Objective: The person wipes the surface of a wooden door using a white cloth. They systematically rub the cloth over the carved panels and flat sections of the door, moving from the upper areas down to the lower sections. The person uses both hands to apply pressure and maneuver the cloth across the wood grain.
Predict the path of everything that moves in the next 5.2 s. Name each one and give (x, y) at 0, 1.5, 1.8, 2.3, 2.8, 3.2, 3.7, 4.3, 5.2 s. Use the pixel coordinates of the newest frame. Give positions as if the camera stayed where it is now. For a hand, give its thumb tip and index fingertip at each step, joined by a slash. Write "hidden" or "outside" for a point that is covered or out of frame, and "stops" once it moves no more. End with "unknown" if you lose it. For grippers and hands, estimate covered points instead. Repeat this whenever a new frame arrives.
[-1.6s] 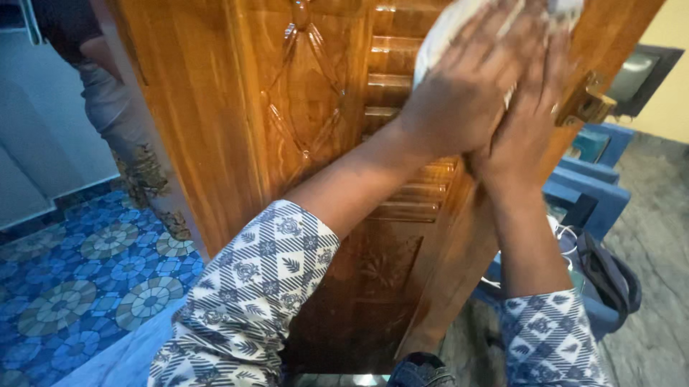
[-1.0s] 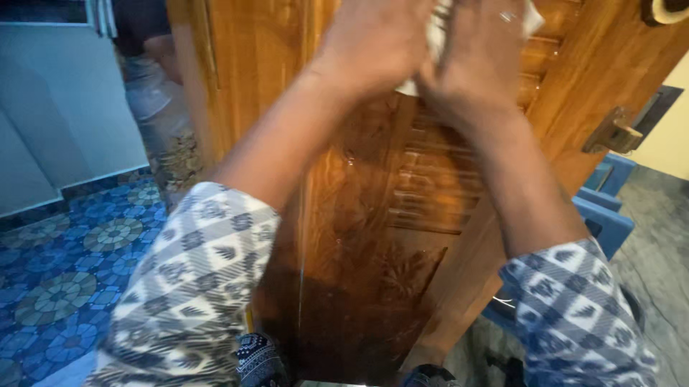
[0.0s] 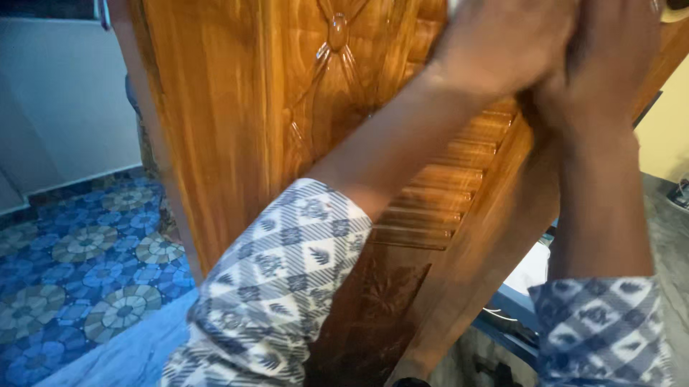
white cloth: (454, 6) (398, 67) (346, 179) (322, 165) (315, 42) (293, 212) (386, 154) (480, 48) (535, 172)
left hand: (551, 30)/(561, 1) (388, 80)/(399, 35) (330, 205)/(341, 167) (317, 196)/(314, 159) (303, 50)/(300, 30) (289, 239)/(277, 202) (386, 184)/(387, 123) (505, 72)/(529, 5) (541, 203)/(565, 151)
right hand: (539, 35)/outside (406, 103)/(426, 39) (353, 220)/(355, 182) (329, 213)/(330, 164) (336, 66)/(322, 8) (305, 248)/(294, 210) (415, 196)/(411, 136) (517, 79)/(548, 9) (542, 198)/(559, 169)

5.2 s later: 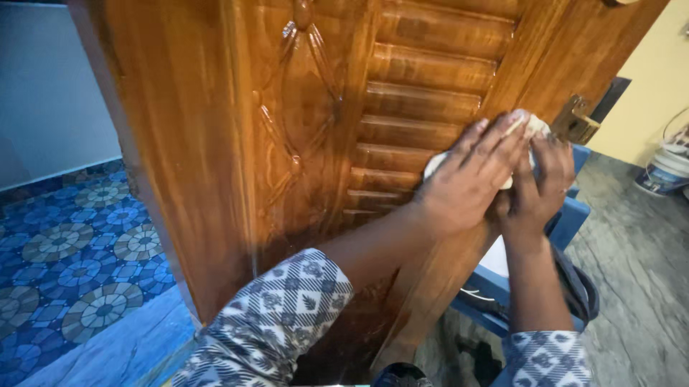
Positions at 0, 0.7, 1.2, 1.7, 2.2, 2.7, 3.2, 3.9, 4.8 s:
white cloth: (495, 151) (417, 241) (256, 212) (346, 261) (447, 239) (263, 203) (349, 154) (477, 139) (302, 58)
left hand: (500, 180)/(521, 129) (411, 266)/(432, 241) (245, 239)/(236, 205) (345, 288)/(336, 257) (445, 264)/(465, 242) (254, 240)/(246, 209) (342, 193)/(348, 164) (478, 165)/(516, 131) (318, 98)/(311, 16)
right hand: (504, 176)/(519, 146) (422, 251)/(443, 237) (252, 240)/(250, 208) (348, 283)/(342, 258) (426, 245)/(453, 226) (246, 228)/(242, 198) (354, 176)/(362, 144) (469, 172)/(505, 135) (340, 74)/(322, 19)

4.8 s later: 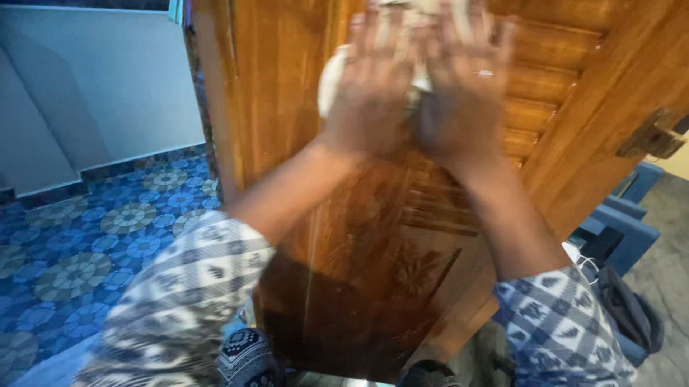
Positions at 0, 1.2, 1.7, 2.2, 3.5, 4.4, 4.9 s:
white cloth: (398, 56) (363, 6) (468, 12) (572, 18) (404, 112) (425, 217) (404, 290)
left hand: (404, 93)/(415, 18) (361, 10)/outside unknown
right hand: (431, 71)/(423, 21) outside unknown

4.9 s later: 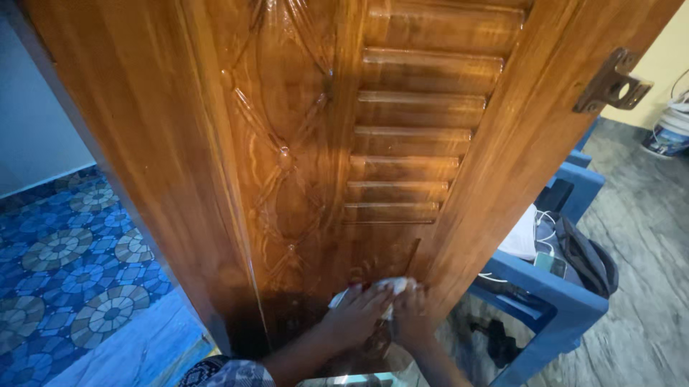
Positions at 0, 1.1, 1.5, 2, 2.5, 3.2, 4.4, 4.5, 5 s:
white cloth: (375, 295) (284, 264) (388, 255) (360, 309) (263, 289) (453, 241) (293, 205) (343, 202) (527, 200)
left hand: (378, 321)/(391, 293) (288, 283)/(269, 261) (392, 286)/(391, 257) (361, 344)/(368, 312) (256, 310)/(247, 287) (451, 276)/(463, 251) (288, 231)/(288, 197) (330, 237)/(336, 202) (501, 243)/(517, 209)
right hand: (391, 314)/(399, 289) (290, 290)/(279, 262) (398, 272)/(399, 252) (361, 331)/(368, 297) (267, 311)/(258, 287) (466, 249)/(487, 240) (312, 234)/(311, 198) (357, 229)/(359, 193) (513, 208)/(553, 185)

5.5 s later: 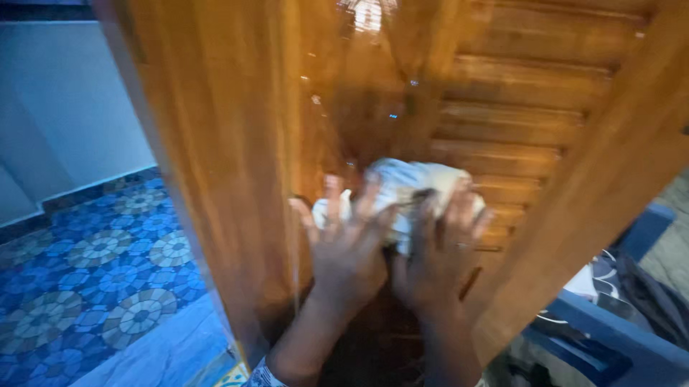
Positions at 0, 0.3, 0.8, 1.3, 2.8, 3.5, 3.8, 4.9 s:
white cloth: (401, 199) (302, 185) (491, 170) (578, 179) (501, 251) (455, 247) (387, 249) hidden
left hand: (381, 231)/(395, 199) (265, 261)/(263, 180) (409, 253)/(383, 189) (422, 254)/(387, 184) (437, 299)/(444, 277) (437, 306)/(443, 280) (367, 287)/(370, 266) (444, 328)/(450, 300)
right hand: (402, 234)/(433, 194) (277, 232)/(287, 179) (477, 202)/(503, 159) (563, 202)/(622, 174) (461, 270)/(490, 252) (433, 266)/(451, 244) (350, 273)/(370, 250) (379, 333)/(383, 301)

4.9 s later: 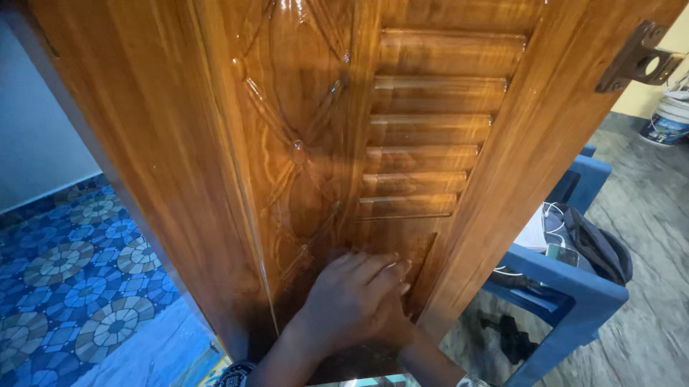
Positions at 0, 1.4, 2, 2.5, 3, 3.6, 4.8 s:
white cloth: hidden (463, 206) (389, 236) (356, 197) (394, 86) outside outside
left hand: (401, 294)/(405, 267) (440, 231)/(455, 200) (356, 261)/(368, 239) (361, 263)/(374, 212) (412, 140)/(416, 77) (530, 45)/outside outside
right hand: (353, 310)/(353, 279) (439, 233)/(461, 207) (369, 263)/(378, 232) (375, 236)/(380, 200) (434, 152)/(416, 97) (551, 85)/(559, 3) (427, 6)/outside

